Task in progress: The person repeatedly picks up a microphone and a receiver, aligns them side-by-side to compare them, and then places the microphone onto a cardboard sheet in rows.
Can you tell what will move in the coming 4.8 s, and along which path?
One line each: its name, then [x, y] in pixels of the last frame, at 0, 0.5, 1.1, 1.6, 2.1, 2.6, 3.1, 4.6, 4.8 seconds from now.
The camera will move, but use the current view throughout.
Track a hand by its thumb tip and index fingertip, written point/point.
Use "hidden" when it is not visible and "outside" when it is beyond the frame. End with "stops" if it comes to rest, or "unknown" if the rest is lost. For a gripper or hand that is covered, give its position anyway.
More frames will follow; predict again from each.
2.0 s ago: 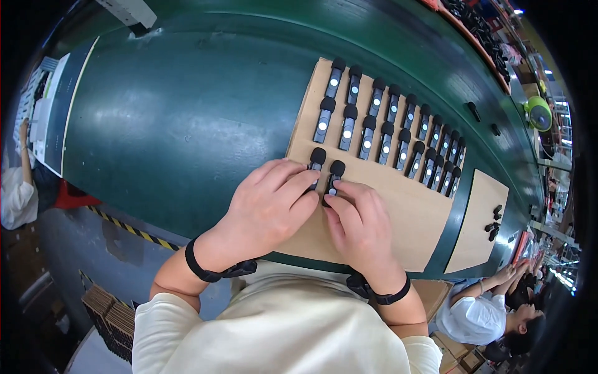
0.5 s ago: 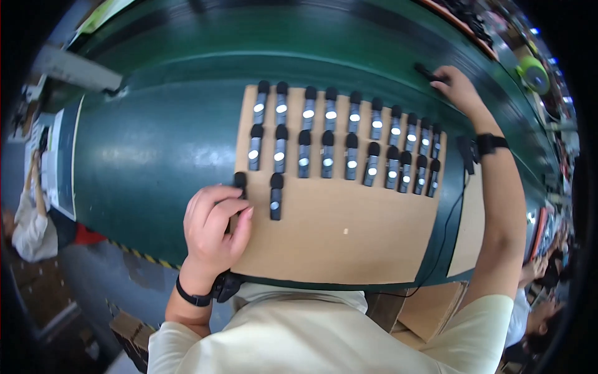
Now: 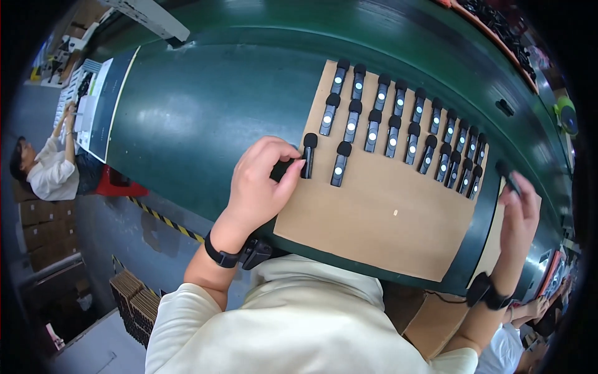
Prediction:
black clip-on microphone: [508, 178] [456, 245] [438, 244] [394, 247] [392, 256] [390, 257] [381, 244] [363, 174] [363, 174]
left hand: [298, 163]/[293, 156] [314, 168]/[304, 156] [316, 164]/[309, 152] [363, 249]/[377, 215] [370, 257]/[385, 238] [369, 257]/[387, 243] [363, 245]/[373, 230] [282, 61]/[293, 30] [298, 15]/[308, 2]
right hand: [511, 192]/[511, 174] [453, 257]/[460, 239] [436, 255]/[444, 239] [395, 256]/[402, 238] [385, 259]/[407, 245] [387, 257]/[406, 248] [382, 254]/[395, 246] [501, 241]/[508, 234] [512, 252]/[518, 243]

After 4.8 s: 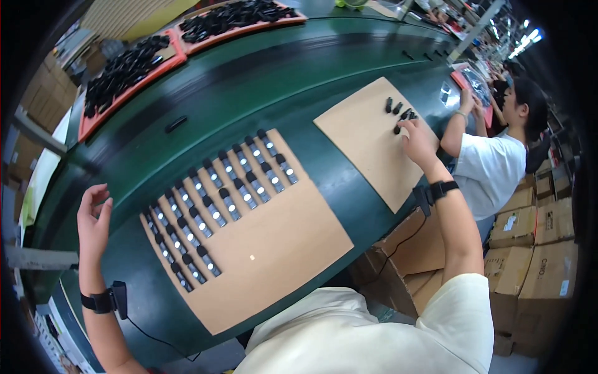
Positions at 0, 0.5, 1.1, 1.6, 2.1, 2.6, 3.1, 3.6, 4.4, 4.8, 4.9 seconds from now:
black clip-on microphone: [176, 123] [176, 123] [140, 141] [125, 159] [197, 305] [235, 314] [235, 314] [239, 308] [245, 301] [227, 281] [223, 272]
black clip-on microphone: [401, 123] [400, 126] [362, 146] [352, 187] [263, 276] [264, 299] [266, 297] [267, 292] [253, 296] [263, 276] [266, 273]
left hand: [107, 202]/[103, 187] [123, 156]/[123, 148] [149, 149]/[145, 139] [137, 160]/[136, 152] [207, 304]/[198, 287] [243, 318]/[229, 305] [244, 316]/[231, 304] [250, 306]/[240, 295] [253, 299]/[247, 287] [238, 279]/[232, 268] [233, 274]/[230, 266]
right hand: [405, 138]/[400, 127] [401, 133]/[395, 126] [369, 153]/[367, 146] [355, 196]/[358, 180] [280, 273]/[271, 257] [280, 295]/[271, 282] [280, 294]/[272, 281] [288, 285]/[275, 273] [271, 287]/[252, 280] [279, 272]/[268, 263] [282, 269]/[272, 260]

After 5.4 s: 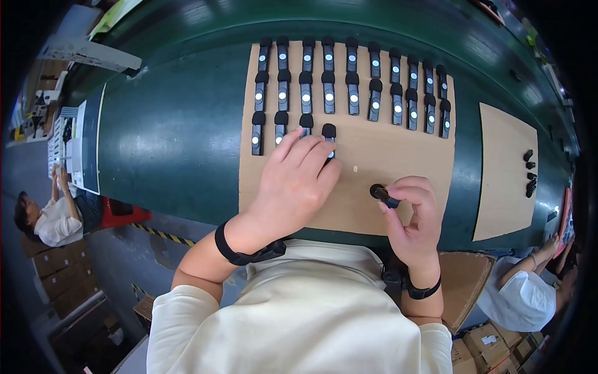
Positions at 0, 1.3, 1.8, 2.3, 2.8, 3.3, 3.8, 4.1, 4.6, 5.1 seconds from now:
black clip-on microphone: [384, 195] [364, 221] [358, 208] [356, 186] [350, 147] [351, 137] stops
black clip-on microphone: hidden [480, 41] [480, 41] [480, 41] [480, 41] [480, 41] [467, 40] [463, 36] [416, 222] [368, 229]
left hand: [325, 176]/[333, 165] [362, 226]/[362, 207] [358, 216]/[362, 193] [320, 197]/[325, 174] [237, 154]/[234, 138] [228, 147]/[228, 133] [217, 138]/[217, 129] [234, 141]/[234, 130] [344, 208]/[360, 184] [344, 223]/[354, 203]
right hand: [384, 206]/[393, 193] [360, 234]/[378, 214] [365, 224]/[381, 203] [356, 200]/[362, 184] [359, 177]/[356, 167] [421, 166]/[426, 141] [469, 52]/[474, 41] [465, 49]/[466, 43] [401, 215]/[409, 199] [371, 225]/[380, 207]

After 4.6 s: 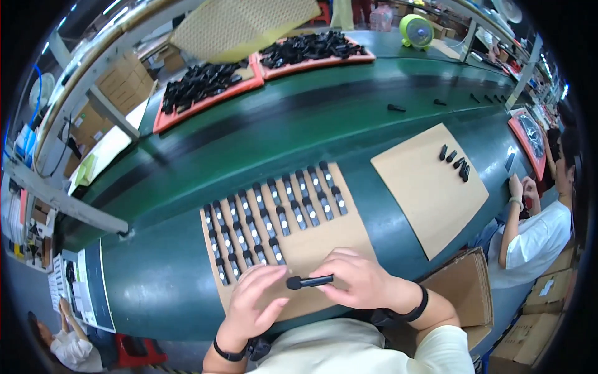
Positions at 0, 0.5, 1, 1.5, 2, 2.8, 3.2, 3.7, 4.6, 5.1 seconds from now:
black clip-on microphone: [309, 281] [285, 298] [283, 300] [286, 292] [290, 252] [292, 243] stops
black clip-on microphone: [396, 108] [396, 108] [396, 108] [396, 108] [396, 108] [396, 108] [353, 113] [308, 274] [270, 283] [264, 283]
black clip-on microphone: [443, 152] [443, 152] [443, 152] [443, 152] [443, 152] [443, 152] [443, 152] [443, 152] [444, 148] [371, 224]
left hand: [284, 293]/[283, 276] [289, 302]/[286, 288] [288, 304]/[286, 291] [296, 296]/[291, 283] [231, 287]/[223, 276] [215, 279]/[207, 267] [228, 275]/[223, 264] [301, 292]/[301, 273] [277, 296]/[268, 280] [282, 288]/[278, 271]
right hand: [325, 281]/[317, 270] [309, 296]/[302, 283] [307, 298]/[300, 285] [301, 295]/[293, 285] [312, 265]/[303, 258] [369, 170]/[366, 155] [357, 118]/[359, 111] [327, 282]/[316, 269] [448, 153]/[443, 143] [377, 230]/[370, 216]

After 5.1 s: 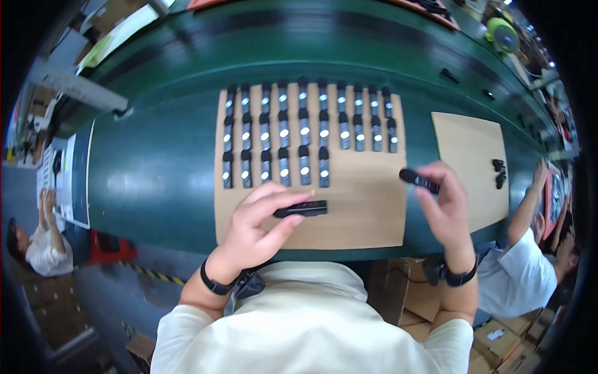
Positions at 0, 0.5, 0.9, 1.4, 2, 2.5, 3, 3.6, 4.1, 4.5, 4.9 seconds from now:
black clip-on microphone: [301, 209] [284, 227] [285, 227] [287, 224] [316, 221] [335, 213] [342, 177] [338, 163] [341, 169] stops
black clip-on microphone: [420, 180] [353, 224] [347, 228] [347, 224] [340, 216] [353, 214] [361, 183] [360, 169] stops
black clip-on microphone: [449, 75] [449, 75] [449, 75] [449, 75] [449, 75] [449, 75] [449, 75] [449, 75] [376, 54] [355, 82] [355, 129]
black clip-on microphone: [489, 93] [489, 93] [489, 93] [489, 93] [489, 93] [489, 93] [489, 93] [489, 93] [489, 93] [489, 93] [426, 60]
left hand: [298, 218]/[301, 195] [290, 236]/[293, 215] [289, 235]/[295, 215] [294, 233]/[297, 212] [309, 225]/[315, 212] [329, 217]/[337, 203] [341, 210]/[348, 200] [339, 196]/[346, 184] [334, 185]/[339, 169] [327, 146]/[329, 117] [323, 180]/[326, 152]
right hand: [418, 189]/[419, 171] [348, 233]/[354, 213] [340, 235]/[345, 216] [344, 234]/[347, 217] [341, 223]/[345, 209] [354, 222]/[360, 207] [369, 206]/[368, 197] [383, 177]/[380, 162] [384, 62]/[385, 53] [370, 110]/[368, 96] [416, 66]/[418, 56]

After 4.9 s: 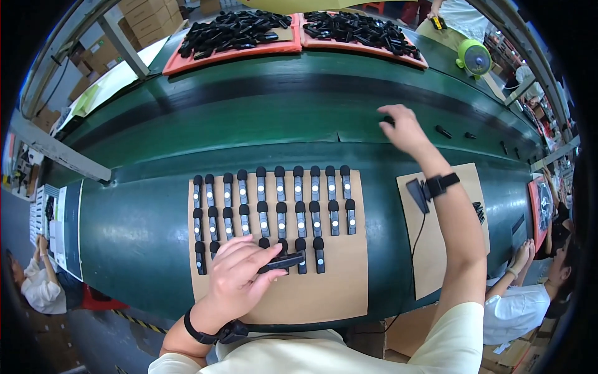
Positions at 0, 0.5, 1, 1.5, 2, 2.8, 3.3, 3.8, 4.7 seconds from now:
black clip-on microphone: [278, 264] [251, 289] [241, 324] [233, 333] [238, 327] [241, 323] [262, 316] [294, 310] [332, 243]
black clip-on microphone: [389, 121] [369, 176] [301, 324] [289, 329] [290, 324] [293, 321] [285, 313] [309, 309] [353, 246]
left hand: [279, 272]/[278, 249] [265, 293]/[255, 275] [261, 319]/[254, 303] [253, 329]/[247, 315] [251, 324]/[248, 311] [252, 321]/[251, 310] [258, 315]/[261, 307] [290, 310]/[296, 301] [338, 277]/[342, 266]
right hand: [381, 125]/[383, 112] [374, 184]/[373, 173] [306, 325]/[310, 311] [296, 330]/[299, 315] [294, 323]/[296, 312] [298, 323]/[296, 315] [301, 317]/[288, 309] [316, 310]/[311, 303] [360, 270]/[358, 264]

